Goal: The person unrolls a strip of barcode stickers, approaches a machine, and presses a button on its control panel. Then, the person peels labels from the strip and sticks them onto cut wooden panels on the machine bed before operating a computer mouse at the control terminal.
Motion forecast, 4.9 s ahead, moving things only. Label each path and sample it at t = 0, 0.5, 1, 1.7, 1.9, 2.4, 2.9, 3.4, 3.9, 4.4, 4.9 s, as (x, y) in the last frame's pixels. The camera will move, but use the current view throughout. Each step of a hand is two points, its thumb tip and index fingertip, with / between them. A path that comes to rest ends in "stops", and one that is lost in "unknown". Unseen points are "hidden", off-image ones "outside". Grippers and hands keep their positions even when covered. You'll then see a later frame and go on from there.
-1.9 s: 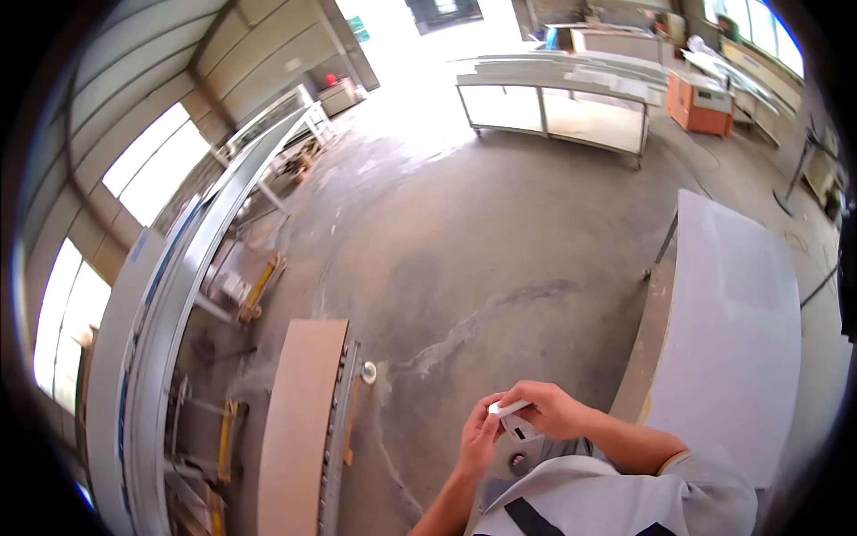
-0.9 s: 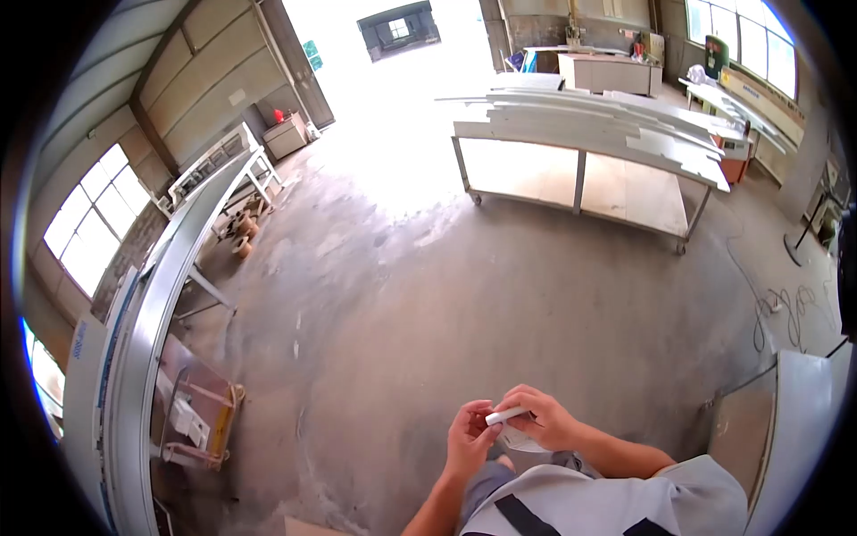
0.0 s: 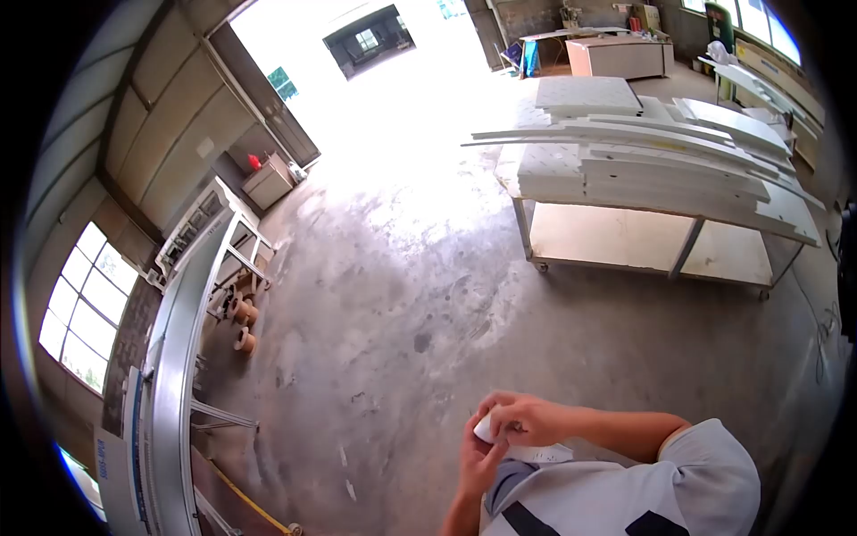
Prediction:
roll of white barcode stickers: (487, 427) (401, 220) (364, 151) (356, 113) (364, 111) (361, 95) (362, 86) (359, 80) (355, 79) (348, 83) (335, 89)
left hand: (498, 433)/(480, 405) (401, 229)/(401, 220) (365, 156)/(365, 154) (357, 117)/(357, 115) (364, 114)/(365, 111) (361, 95)/(363, 96) (361, 87)/(363, 88) (359, 82)/(359, 81) (354, 80)/(355, 80) (347, 84)/(348, 85) (335, 89)/(335, 90)
right hand: (505, 431)/(494, 432) (398, 219)/(396, 211) (365, 148)/(362, 146) (357, 112)/(355, 108) (362, 110)/(363, 108) (363, 94)/(360, 94) (364, 86)/(362, 85) (359, 78)/(358, 78) (354, 78)/(354, 78) (348, 83)/(347, 83) (336, 88)/(335, 89)

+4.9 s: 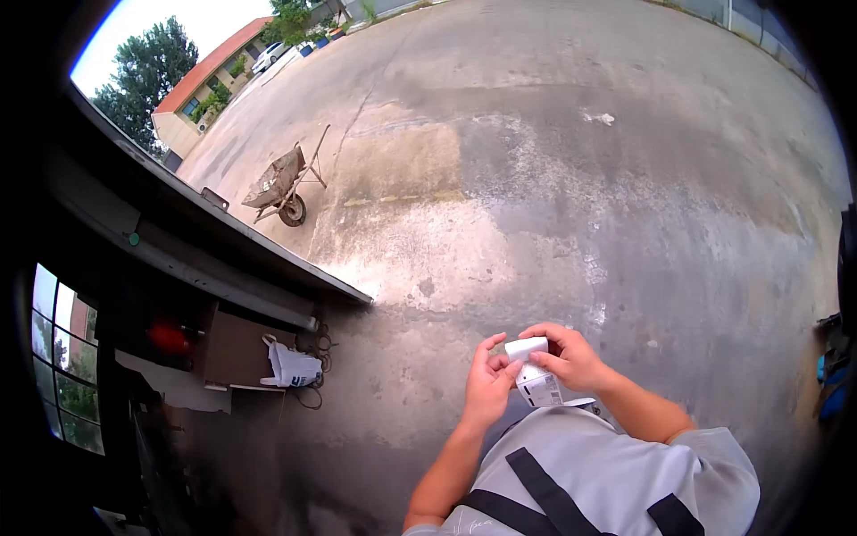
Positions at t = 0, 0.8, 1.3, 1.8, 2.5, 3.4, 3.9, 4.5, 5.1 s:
roll of white barcode stickers: (526, 350) (395, 103) (363, 82) (356, 70) (325, 69) (306, 79) (297, 84) stops
left hand: (519, 365)/(509, 340) (394, 106)/(395, 104) (361, 84)/(364, 84) (355, 71)/(357, 71) (325, 69)/(326, 69) (307, 79)/(307, 80) (295, 85)/(297, 85) stops
right hand: (535, 362)/(524, 347) (398, 103)/(394, 99) (364, 79)/(363, 76) (358, 70)/(355, 68) (326, 67)/(325, 66) (306, 79)/(303, 78) (298, 83)/(298, 83) stops

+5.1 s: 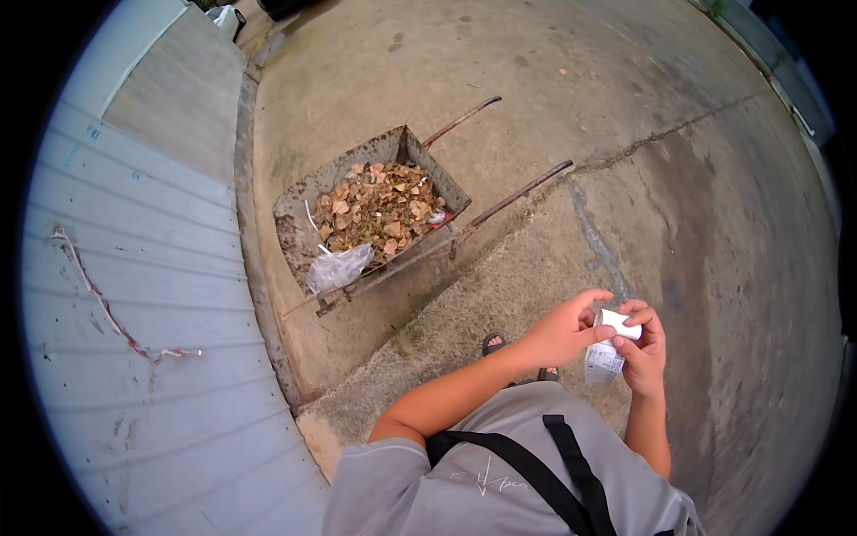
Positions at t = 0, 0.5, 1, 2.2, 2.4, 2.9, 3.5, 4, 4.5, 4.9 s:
roll of white barcode stickers: (617, 327) (607, 330) (614, 330) (595, 350) (594, 348) (592, 351) (619, 385) (630, 501) outside outside
left hand: (612, 343)/(615, 306) (598, 329)/(596, 307) (603, 341)/(607, 319) (591, 350)/(593, 334) (589, 352)/(593, 335) (589, 355)/(595, 338) (607, 385)/(611, 374) (623, 501)/(640, 492) outside outside
right hand: (618, 342)/(629, 323) (614, 335)/(610, 317) (614, 350)/(622, 305) (603, 366)/(603, 351) (596, 365)/(602, 343) (597, 367)/(598, 353) (619, 389)/(628, 373) (618, 512)/(651, 499) outside outside

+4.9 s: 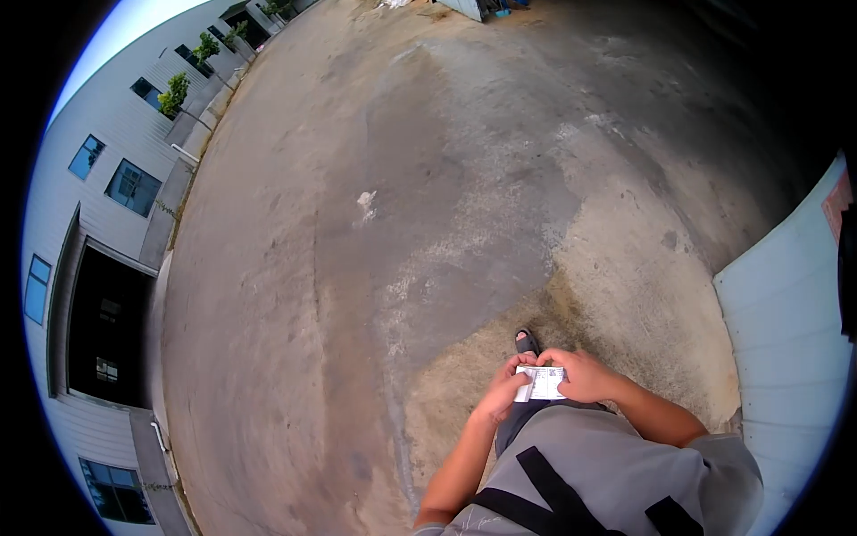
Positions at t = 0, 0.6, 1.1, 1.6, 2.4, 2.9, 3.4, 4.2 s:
roll of white barcode stickers: (538, 383) (622, 182) (707, 117) (721, 90) (698, 35) hidden hidden (716, 21)
left hand: (528, 376)/(533, 359) (599, 174)/(603, 171) (682, 107)/(680, 105) (705, 77)/(705, 78) (701, 36)/(700, 37) unknown
right hand: (564, 381)/(543, 363) (675, 201)/(669, 184) (744, 136)/(742, 132) (757, 118)/(757, 117) unknown

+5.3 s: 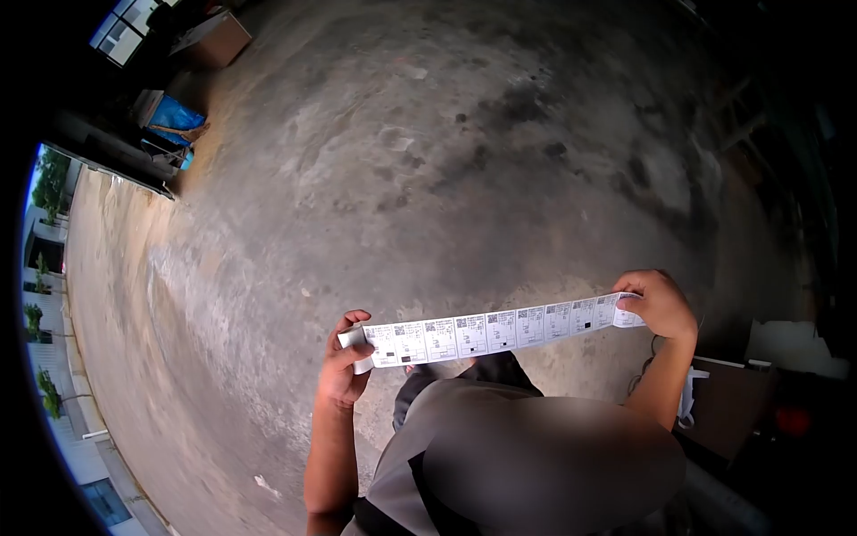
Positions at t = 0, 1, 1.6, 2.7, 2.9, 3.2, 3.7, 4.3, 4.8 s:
roll of white barcode stickers: (462, 336) (424, 337) (417, 332) (447, 280) (454, 264) (472, 236) (489, 174) (456, 7) outside
torn strip of barcode stickers: hidden hidden hidden (494, 310) (502, 295) (519, 267) (527, 185) (552, 241) (531, 89)
left hand: (371, 350)/(367, 315) (417, 340)/(417, 319) (404, 315)/(405, 312) (420, 281)/(419, 276) (421, 265)/(421, 264) (436, 238)/(435, 237) (463, 190)/(463, 191) (449, 14)/(453, 12) outside
right hand: (620, 306)/(616, 296) (476, 338)/(469, 307) (438, 316)/(451, 324) (479, 259)/(470, 267) (493, 240)/(483, 253) (514, 215)/(502, 230) (525, 139)/(515, 150) (533, 205)/(526, 217) (516, 81)/(519, 86)

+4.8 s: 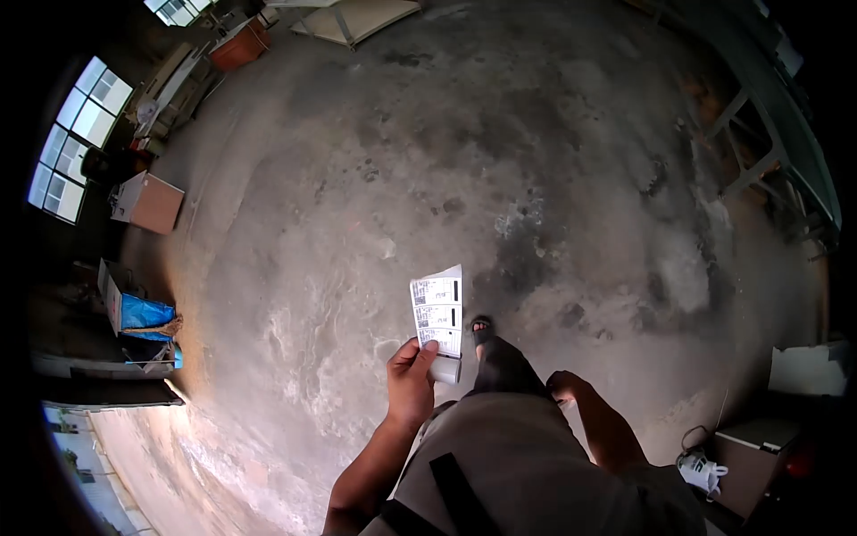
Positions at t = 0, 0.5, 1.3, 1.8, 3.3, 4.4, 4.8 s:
roll of white barcode stickers: (439, 322) (394, 112) outside outside outside outside outside
torn strip of barcode stickers: (568, 409) (528, 216) (529, 143) (562, 27) outside outside outside
left hand: (431, 346)/(439, 337) (385, 123)/(394, 124) outside outside outside outside outside
right hand: (548, 396)/(551, 395) (493, 177)/(496, 181) (522, 135)/(522, 137) (544, 16)/(545, 19) outside outside outside

